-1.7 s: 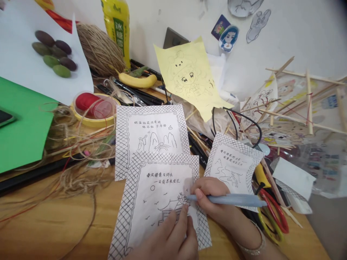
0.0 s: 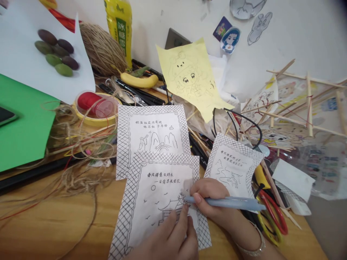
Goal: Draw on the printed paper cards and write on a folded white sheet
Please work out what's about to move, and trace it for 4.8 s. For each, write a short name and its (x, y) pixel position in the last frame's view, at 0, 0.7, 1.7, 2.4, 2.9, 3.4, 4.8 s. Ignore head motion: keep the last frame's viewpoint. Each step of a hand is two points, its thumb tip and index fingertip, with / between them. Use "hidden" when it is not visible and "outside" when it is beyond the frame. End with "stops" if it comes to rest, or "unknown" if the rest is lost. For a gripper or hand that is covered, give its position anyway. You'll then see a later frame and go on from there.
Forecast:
light blue pen: (226, 203) (224, 201) (224, 200) (225, 200) (226, 200) (229, 195) (228, 199)
right hand: (192, 191)/(199, 208) (193, 190)/(199, 207) (192, 188)/(196, 204) (194, 187)/(196, 203) (193, 188)/(197, 206) (198, 185)/(199, 201) (197, 190)/(199, 206)

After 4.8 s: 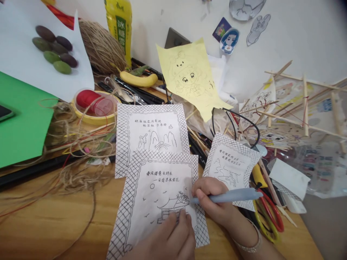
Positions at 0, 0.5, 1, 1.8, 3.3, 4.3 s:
light blue pen: (227, 197) (227, 197) (244, 188) (207, 175) (262, 159) (267, 183)
paper card with mountain drawing: (152, 136) (152, 136) (152, 136) (151, 128) (124, 106) (124, 104)
paper card with horse drawing: (230, 169) (230, 169) (230, 169) (230, 168) (216, 162) (186, 193)
right hand: (195, 189)/(198, 205) (196, 187)/(199, 203) (226, 165)/(221, 166) (204, 165)/(201, 158) (260, 153)/(258, 148) (241, 166)/(237, 153)

